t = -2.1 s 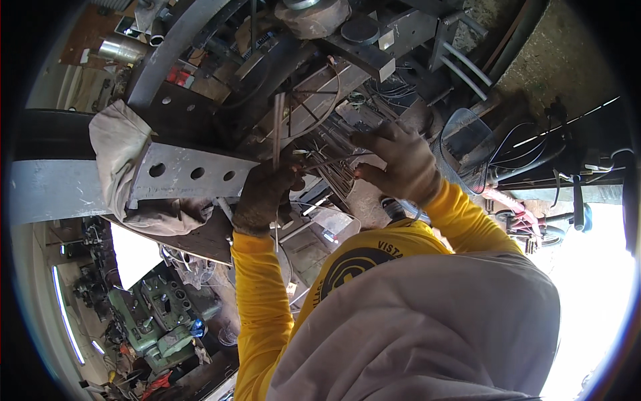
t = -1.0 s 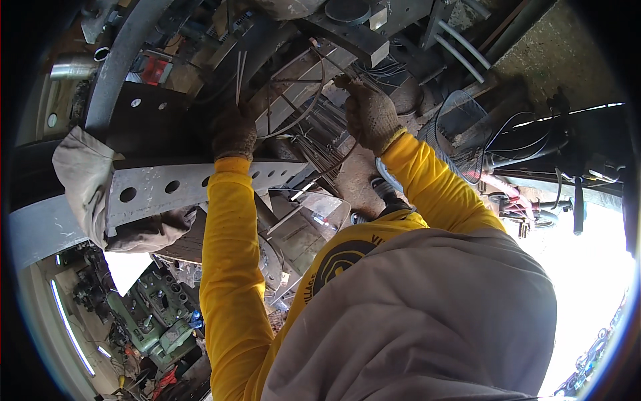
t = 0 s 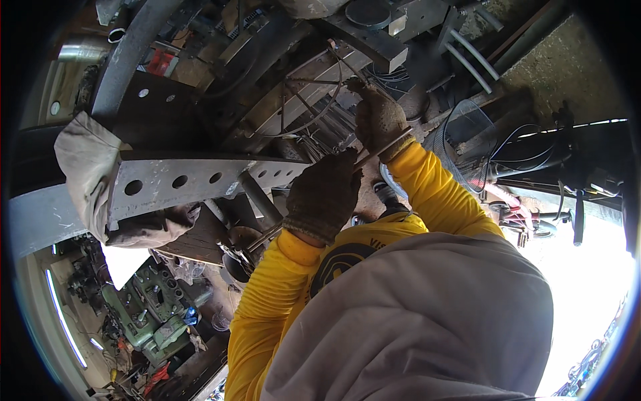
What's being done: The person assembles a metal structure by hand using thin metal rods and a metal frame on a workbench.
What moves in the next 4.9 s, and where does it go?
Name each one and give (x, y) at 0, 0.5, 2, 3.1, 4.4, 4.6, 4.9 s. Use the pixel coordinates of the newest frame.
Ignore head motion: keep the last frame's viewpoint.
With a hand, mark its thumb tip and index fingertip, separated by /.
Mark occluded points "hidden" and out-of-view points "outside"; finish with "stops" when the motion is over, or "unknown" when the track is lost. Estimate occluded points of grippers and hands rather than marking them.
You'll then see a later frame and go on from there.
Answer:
bunch of straight thin metal rods: (330, 186) (332, 188) (304, 177) (294, 144) (293, 131) (299, 132) (311, 137)
thin bent metal rod: (371, 102) (371, 102) (352, 94) (340, 83) stops
left hand: (357, 173)/(353, 156) (359, 175)/(357, 156) (324, 163)/(322, 145) (316, 135)/(312, 119) (319, 121)/(311, 112) (324, 123)/(315, 114) (332, 128)/(327, 116)
right hand: (365, 89)/(349, 88) (367, 89)/(352, 86) (355, 68)/(328, 81) (356, 61)/(324, 73) (332, 96)/(326, 88) (338, 91)/(327, 87) (333, 106)/(330, 96)

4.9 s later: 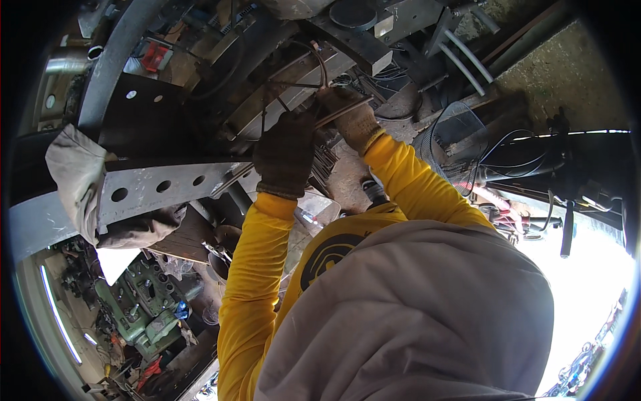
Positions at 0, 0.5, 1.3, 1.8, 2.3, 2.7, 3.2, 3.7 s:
bunch of straight thin metal rods: (292, 140) (272, 144) (272, 166) (272, 161) (297, 178) (305, 178) (270, 175) (316, 184)
thin bent metal rod: (327, 82) hidden hidden (329, 77) (341, 85) (346, 83) (341, 98) (359, 103)
left hand: (314, 132)/(309, 119) (309, 119)/(307, 105) (302, 138)/(297, 122) (289, 151)/(289, 134) (316, 156)/(317, 140) (323, 157)/(323, 144) (286, 162)/(291, 138) (341, 166)/(338, 139)
right hand: (317, 109)/(314, 99) (323, 110)/(319, 95) (336, 109)/(328, 95) (326, 102)/(324, 92) (344, 92)/(338, 87) (348, 93)/(340, 86) (332, 127)/(322, 113) (350, 111)/(341, 110)

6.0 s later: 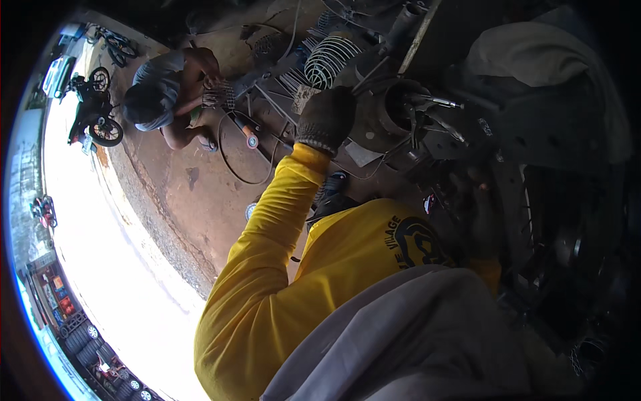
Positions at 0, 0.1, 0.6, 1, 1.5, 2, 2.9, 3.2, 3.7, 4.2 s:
bunch of straight thin metal rods: (339, 105) (338, 105) (334, 107) (441, 80) (505, 192) (528, 171) (520, 161) stops
thin bent metal rod: hidden hidden hidden (434, 146) (501, 267) (497, 272) (501, 272) (495, 259) (501, 248) (502, 242)
left hand: (348, 102)/(344, 97) (355, 102)/(349, 99) (359, 97)/(362, 87) (454, 94)/(464, 77) (520, 205)/(519, 196) (540, 186)/(536, 171) (529, 173)/(525, 159) (529, 175)/(528, 163) (529, 175)/(528, 161) (523, 177)/(519, 165)
right hand: (478, 193)/(473, 181) (476, 185)/(467, 174) (424, 176)/(423, 156) (427, 159)/(434, 142) (479, 280)/(492, 271) (480, 281)/(492, 274) (491, 281)/(496, 270) (491, 265)/(490, 251) (492, 240)/(501, 233) (502, 237)/(497, 225)

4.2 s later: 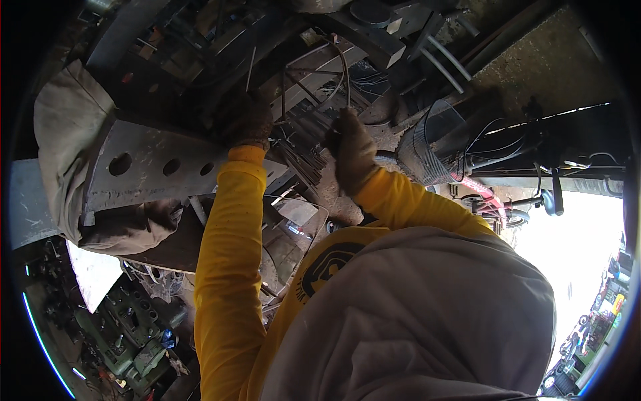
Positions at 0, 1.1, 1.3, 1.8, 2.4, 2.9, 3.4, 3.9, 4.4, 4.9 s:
bunch of straight thin metal rods: (246, 100) (246, 100) (240, 102) (240, 101) (240, 98) (245, 99) (238, 98) (241, 99) (270, 126) (263, 187)
thin bent metal rod: (348, 102) (339, 91) (337, 92) (340, 90) (341, 80) (343, 78) (338, 70) (340, 69) (336, 85) (371, 108)
left hand: (258, 94)/(248, 98) (259, 88)/(249, 99) (249, 92)/(239, 98) (254, 89)/(239, 94) (258, 89)/(242, 97) (259, 97)/(248, 98) (250, 92)/(241, 91) (256, 93)/(248, 98) (291, 98)/(280, 91) (292, 163)/(291, 157)
right hand: (340, 109)/(328, 113) (327, 92)/(320, 90) (326, 97)/(316, 95) (322, 112)/(320, 102) (333, 84)/(322, 83) (340, 77)/(322, 81) (338, 69)/(323, 72) (335, 72)/(325, 76) (337, 93)/(321, 94) (342, 154)/(337, 137)

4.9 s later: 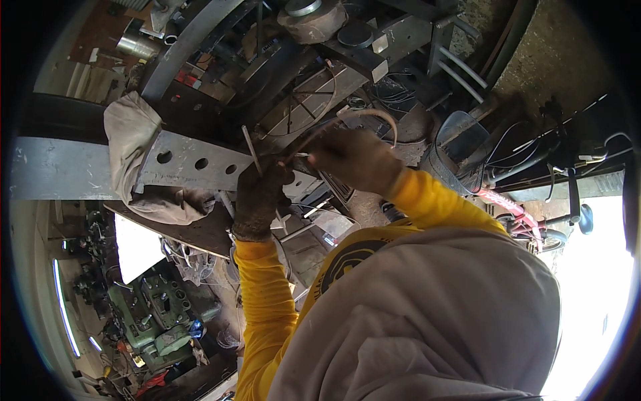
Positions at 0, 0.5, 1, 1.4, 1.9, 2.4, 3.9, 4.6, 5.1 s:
bunch of straight thin metal rods: (263, 180) (291, 155) (338, 189) (337, 183) (328, 181) (312, 178) (303, 171) (309, 160) (310, 150)
thin bent metal rod: (343, 118) (386, 129) (373, 111) (370, 110) (366, 111) (357, 106) (349, 103) (345, 95) (345, 92)
left hand: (283, 163)/(289, 160) (321, 140)/(316, 133) (368, 170)/(361, 150) (360, 168)/(358, 147) (350, 163)/(348, 150) (337, 161)/(337, 151) (321, 156)/(320, 141) (328, 146)/(329, 130) (326, 136)/(329, 124)
right hand: (318, 156)/(317, 143) (368, 126)/(365, 122) (365, 110)/(349, 95) (358, 107)/(344, 93) (350, 102)/(343, 102) (351, 81)/(329, 95) (346, 83)/(334, 88) (352, 72)/(335, 81) (351, 71)/(331, 82)

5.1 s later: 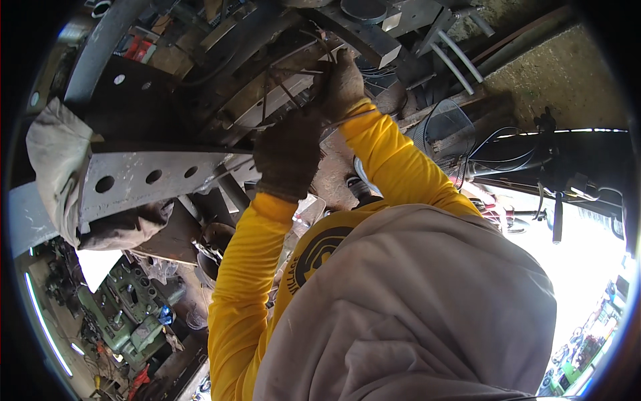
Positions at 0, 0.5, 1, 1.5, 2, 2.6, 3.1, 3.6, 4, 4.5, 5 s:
bunch of straight thin metal rods: (286, 143) (278, 136) (287, 137) (277, 128) (280, 132) (268, 131) (275, 147) (261, 152) (289, 166) (271, 194) (282, 166)
thin bent metal rod: (334, 72) (333, 76) (333, 73) (332, 70) (331, 70) (327, 75) (330, 75) (334, 78) (346, 80) (343, 116) (345, 91)
left hand: (307, 127)/(312, 112) (307, 121)/(303, 103) (311, 122)/(311, 106) (310, 111)/(304, 94) (314, 112)/(304, 92) (295, 113)/(296, 100) (298, 125)/(302, 107) (286, 136)/(291, 121) (317, 144)/(318, 126) (301, 160)/(292, 135) (311, 146)/(309, 128)
right hand: (343, 47)/(315, 57) (324, 87)/(309, 92) (323, 87)/(318, 91) (317, 92)/(312, 84) (326, 73)/(313, 81) (318, 83)/(307, 89) (317, 107)/(314, 95) (318, 111)/(316, 100) (338, 95)/(333, 83) (336, 117)/(329, 123) (328, 107)/(322, 107)

